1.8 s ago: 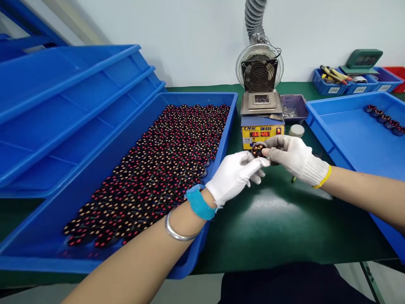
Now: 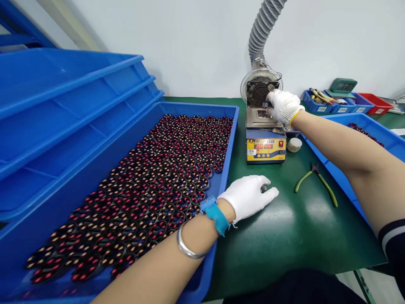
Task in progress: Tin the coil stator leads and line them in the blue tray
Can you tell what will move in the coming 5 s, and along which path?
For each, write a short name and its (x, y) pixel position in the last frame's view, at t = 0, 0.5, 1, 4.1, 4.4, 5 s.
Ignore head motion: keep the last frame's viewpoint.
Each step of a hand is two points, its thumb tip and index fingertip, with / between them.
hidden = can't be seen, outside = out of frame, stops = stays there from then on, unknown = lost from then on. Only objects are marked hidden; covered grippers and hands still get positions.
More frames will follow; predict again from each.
black coil stator with red and copper windings: (268, 106) (248, 139) (261, 145) hidden (394, 149) (394, 149)
black coil stator with red and copper windings: hidden hidden hidden hidden (265, 160) (273, 174)
left hand: (279, 191)/(272, 187) (264, 160)/(255, 148) (261, 157)/(259, 153) (217, 170)/(216, 168) (264, 167)/(261, 161) (280, 179)/(271, 166)
right hand: (269, 110)/(269, 102) (252, 136)/(254, 134) (258, 140)/(257, 141) (280, 174)/(271, 151) (269, 182)/(265, 156) (279, 179)/(261, 158)

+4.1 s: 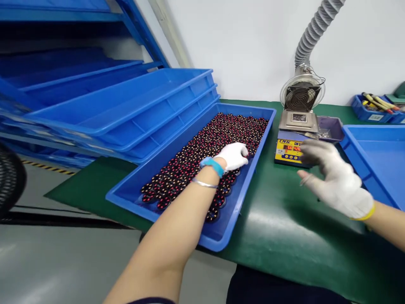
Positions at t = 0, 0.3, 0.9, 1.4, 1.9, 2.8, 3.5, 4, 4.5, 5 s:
black coil stator with red and copper windings: hidden (289, 158) (296, 173) (289, 164) (293, 168) (296, 159) (296, 159) (300, 155) (313, 103) (304, 109)
left hand: (248, 160)/(247, 158) (287, 163)/(285, 158) (302, 178)/(295, 166) (297, 170)/(288, 162) (294, 177)/(294, 154) (307, 184)/(302, 165) (296, 167)/(294, 172) (299, 161)/(291, 171) (300, 187)/(291, 180) (295, 189)/(284, 176)
right hand: (302, 174)/(297, 150) (290, 179)/(291, 155) (301, 180)/(287, 156) (300, 175)/(293, 163) (299, 173)/(292, 164) (299, 160)/(298, 159) (298, 160)/(299, 156) (303, 156)/(304, 152) (313, 100)/(318, 101) (302, 106)/(307, 105)

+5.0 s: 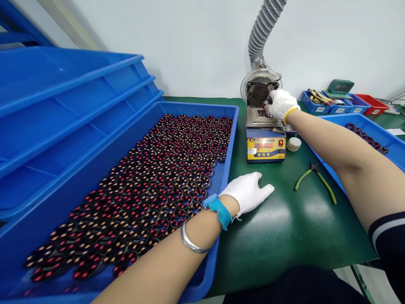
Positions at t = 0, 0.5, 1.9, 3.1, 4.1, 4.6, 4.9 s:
black coil stator with red and copper windings: (268, 106) (267, 98) (269, 108) hidden hidden hidden (395, 154)
black coil stator with red and copper windings: hidden hidden hidden hidden hidden (236, 148) (263, 164)
left hand: (275, 187)/(260, 176) (274, 177)/(261, 166) (222, 164)/(222, 162) unknown

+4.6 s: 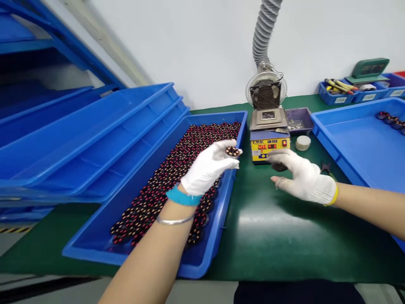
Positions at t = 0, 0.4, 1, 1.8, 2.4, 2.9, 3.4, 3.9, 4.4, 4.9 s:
black coil stator with red and copper windings: (232, 152) (258, 166) (263, 173) (273, 163) (270, 164) (271, 162) (275, 150) (273, 97) (270, 104) (252, 133)
left hand: (239, 162)/(236, 146) (268, 177)/(259, 159) (266, 179)/(266, 164) (276, 185)/(262, 170) (267, 174)/(263, 165) (275, 190)/(268, 195) (267, 166)/(263, 176) (278, 196)/(274, 195) (278, 199)/(275, 191) (260, 160)/(255, 150)
right hand: (276, 178)/(268, 162) (271, 179)/(263, 159) (270, 179)/(263, 169) (276, 168)/(274, 160) (273, 166)/(273, 161) (272, 166)/(273, 159) (276, 153)/(277, 147) (272, 100)/(276, 98) (268, 105)/(272, 102) (252, 134)/(255, 128)

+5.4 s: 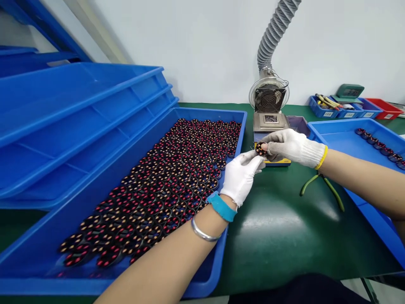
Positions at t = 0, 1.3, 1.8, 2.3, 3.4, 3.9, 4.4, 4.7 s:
black coil stator with red and copper windings: (261, 149) (273, 103) (280, 108) (279, 113) hidden hidden hidden outside
black coil stator with red and copper windings: hidden hidden hidden hidden hidden hidden (236, 146) (282, 175)
left hand: (264, 156)/(261, 152) (271, 161)/(270, 160) (273, 162)/(271, 163) (273, 164)/(271, 164) unknown
right hand: (260, 148)/(257, 150) (279, 109)/(276, 105) (279, 111)/(279, 111) (277, 115)/(279, 115) unknown

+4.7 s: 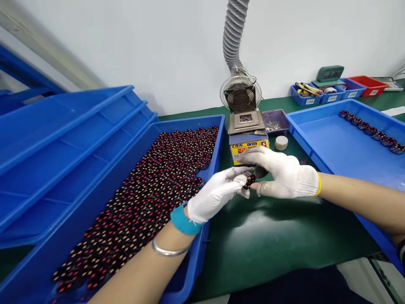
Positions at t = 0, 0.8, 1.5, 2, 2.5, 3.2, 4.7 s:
black coil stator with red and copper windings: (248, 179) (243, 175) (250, 176) (253, 176) (253, 172) (254, 168) (246, 109)
left hand: (249, 182)/(254, 172) (249, 174)/(246, 169) (256, 182)/(244, 163) (254, 185)/(253, 192) (266, 192)/(254, 183) (254, 182)/(240, 193) (260, 201)/(257, 195)
right hand: (252, 188)/(237, 162) (251, 196)/(245, 175) (253, 182)/(247, 172) (257, 178)/(249, 172) (253, 173)/(250, 167) (253, 170)/(251, 163) (247, 112)/(247, 105)

